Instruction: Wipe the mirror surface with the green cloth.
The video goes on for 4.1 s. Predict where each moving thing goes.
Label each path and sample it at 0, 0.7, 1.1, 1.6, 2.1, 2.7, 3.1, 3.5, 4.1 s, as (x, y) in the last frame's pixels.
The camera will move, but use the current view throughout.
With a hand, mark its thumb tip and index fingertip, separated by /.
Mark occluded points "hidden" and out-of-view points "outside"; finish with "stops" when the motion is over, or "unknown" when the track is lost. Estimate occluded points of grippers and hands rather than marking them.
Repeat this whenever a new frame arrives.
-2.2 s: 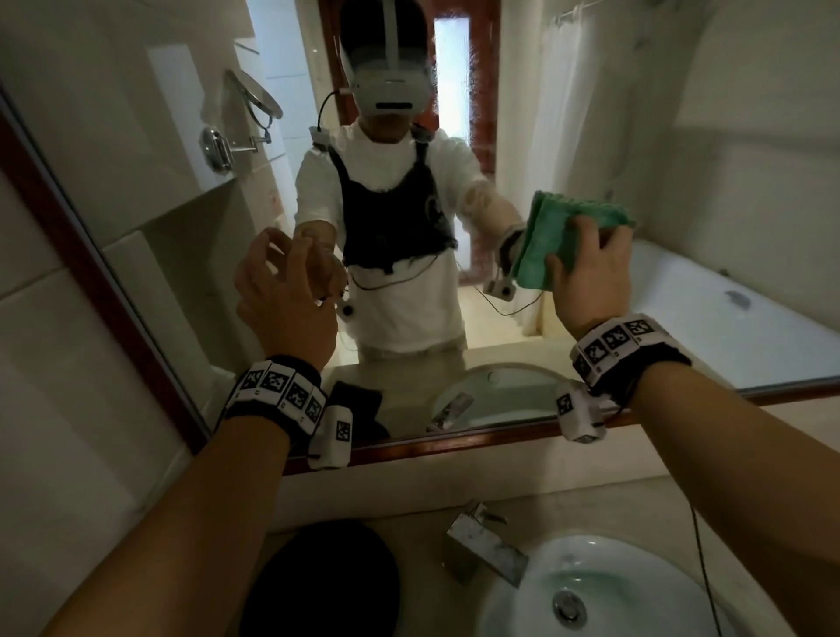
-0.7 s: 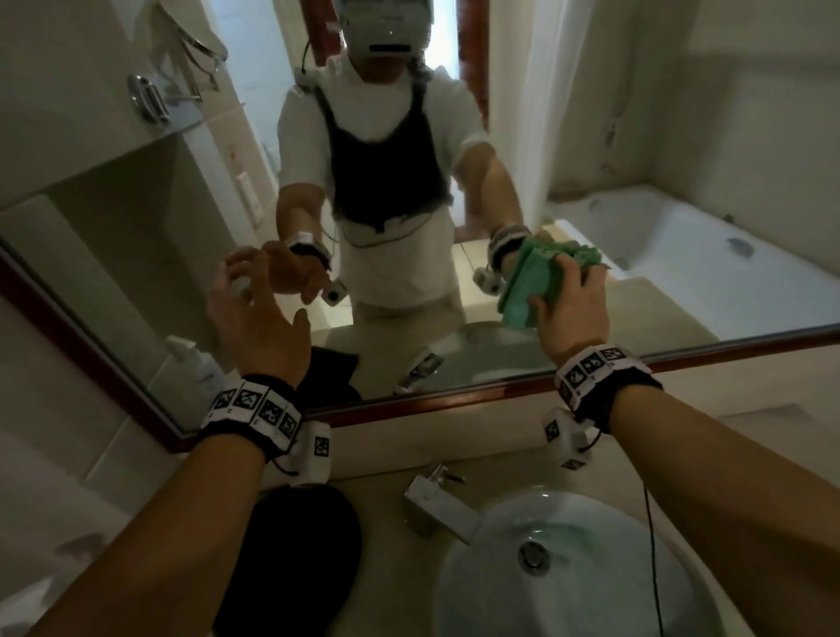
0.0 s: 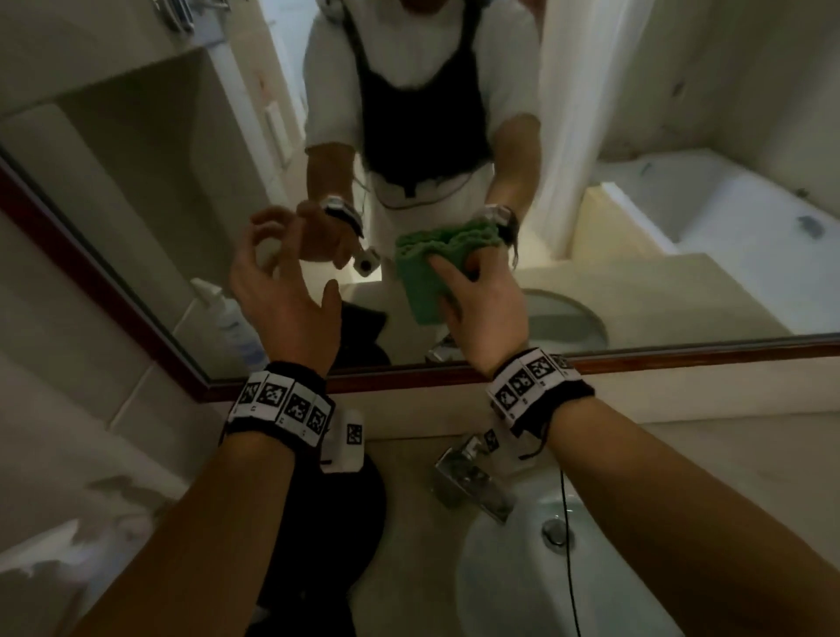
green cloth: (438, 272) (592, 292) (398, 295) (376, 292) (333, 291) (335, 280) (269, 309) (209, 334) (279, 337)
left hand: (334, 281)/(291, 224) (338, 290)/(293, 243) (330, 300)/(295, 254) (379, 317)/(378, 290) (357, 309)/(330, 274) (359, 301)/(337, 266) (290, 321)/(256, 296) (226, 349)/(198, 330) (303, 349)/(272, 332)
right hand: (439, 291)/(434, 256) (580, 305)/(608, 276) (411, 320)/(396, 278) (400, 325)/(380, 271) (430, 309)/(449, 241) (428, 305)/(450, 240) (425, 299)/(451, 242) (426, 298)/(450, 244) (427, 299)/(448, 250)

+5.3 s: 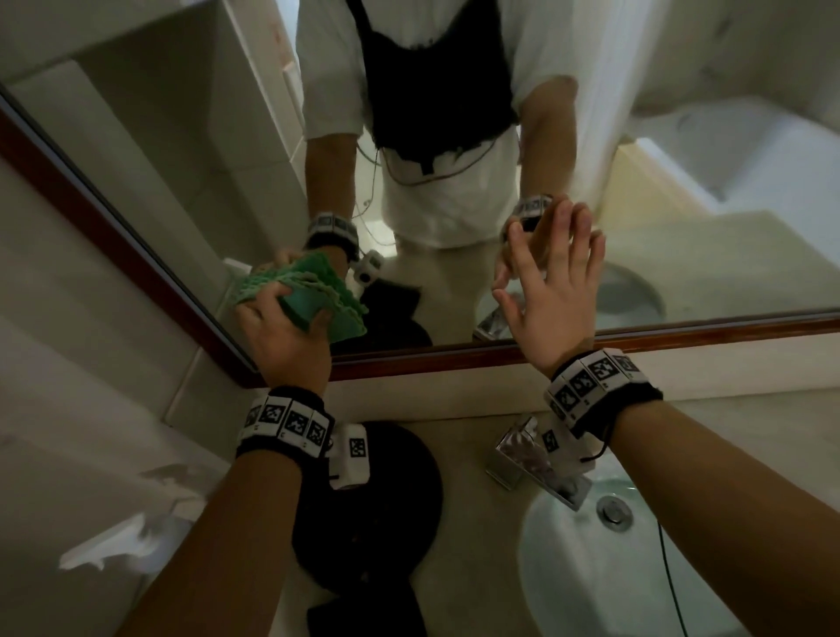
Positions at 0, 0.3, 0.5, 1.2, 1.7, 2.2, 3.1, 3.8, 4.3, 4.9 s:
green cloth: (307, 301) (340, 329) (392, 318) (472, 289) (595, 285) (671, 302) (469, 327) (564, 233) (369, 308) (534, 281)
left hand: (332, 312)/(290, 296) (360, 341)/(328, 324) (415, 333)/(384, 311) (451, 324)/(460, 289) (380, 281)/(342, 241) (396, 274)/(337, 230) (365, 314)/(345, 260) (357, 310)/(346, 254) (321, 307)/(312, 249) (454, 322)/(442, 290)
right hand: (499, 281)/(521, 221) (498, 282)/(520, 223) (497, 282)/(518, 224) (482, 338)/(462, 289) (598, 314)/(593, 265) (662, 331)/(659, 296) (492, 357)/(470, 305) (577, 264)/(572, 194) (394, 333)/(363, 289) (546, 305)/(545, 253)

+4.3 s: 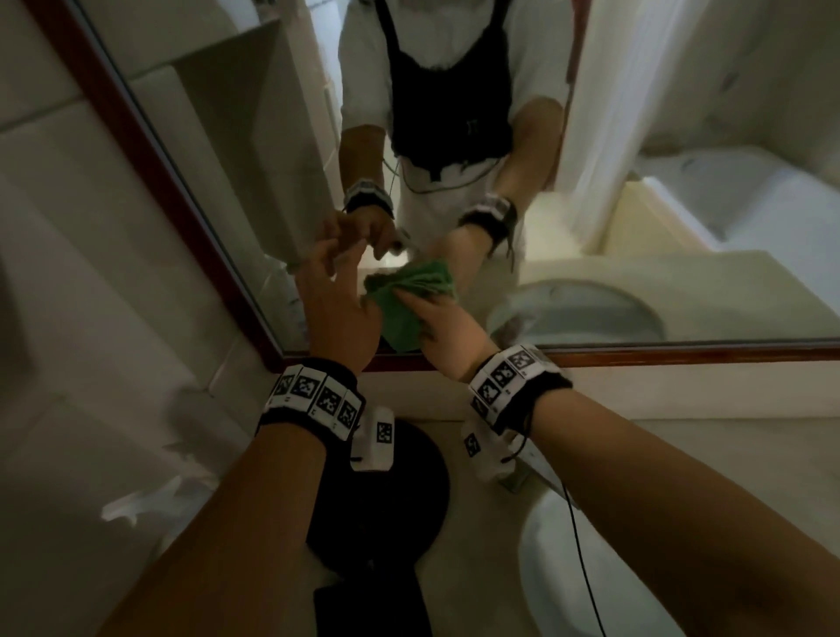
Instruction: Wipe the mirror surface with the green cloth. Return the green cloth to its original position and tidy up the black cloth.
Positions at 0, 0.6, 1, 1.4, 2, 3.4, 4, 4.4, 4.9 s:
green cloth: (404, 302) (553, 288) (706, 258) (725, 248) (545, 319) (383, 461) (374, 451) stops
black cloth: (373, 605) (373, 605) (373, 605) (373, 605) (373, 605) (373, 605) (373, 605) (373, 605) (375, 630)
left hand: (362, 298)/(360, 245) (480, 321)/(470, 292) (552, 302)/(532, 270) (595, 305)/(575, 268) (533, 307)/(546, 289) (355, 466)/(354, 443) (351, 462)/(350, 438) (331, 536)/(334, 514) outside/(316, 628)
right hand: (423, 328)/(399, 286) (564, 311)/(566, 265) (712, 259)/(743, 232) (741, 248)/(742, 232) (564, 322)/(557, 271) (403, 457)/(402, 451) (403, 445)/(396, 443) (412, 496)/(404, 494) (428, 566)/(427, 575)

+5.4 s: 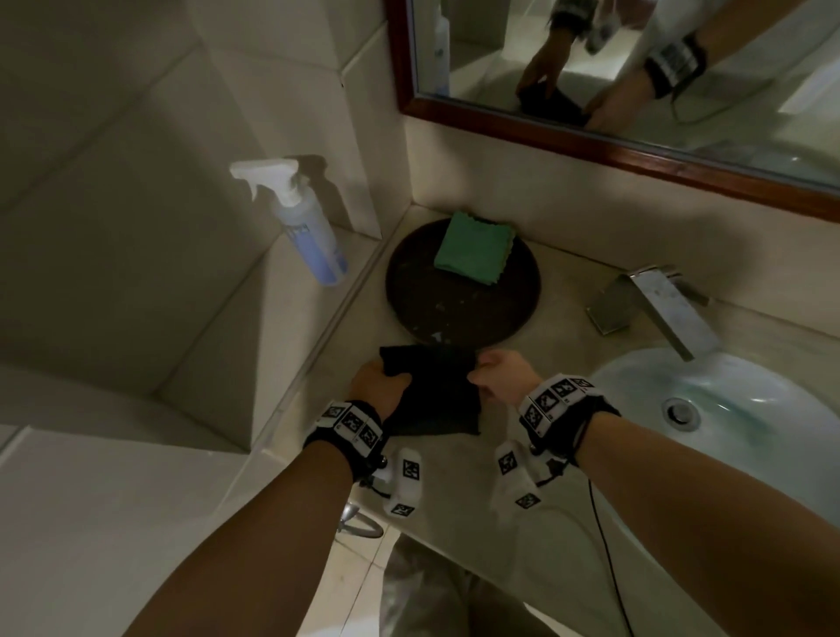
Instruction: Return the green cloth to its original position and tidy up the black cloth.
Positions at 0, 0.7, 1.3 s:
black cloth: (432, 389) (452, 318) (456, 319)
left hand: (409, 373)/(405, 378) (440, 283)/(438, 272) (418, 292)/(426, 277)
right hand: (467, 376)/(470, 373) (490, 319)/(500, 304) (498, 305)/(500, 293)

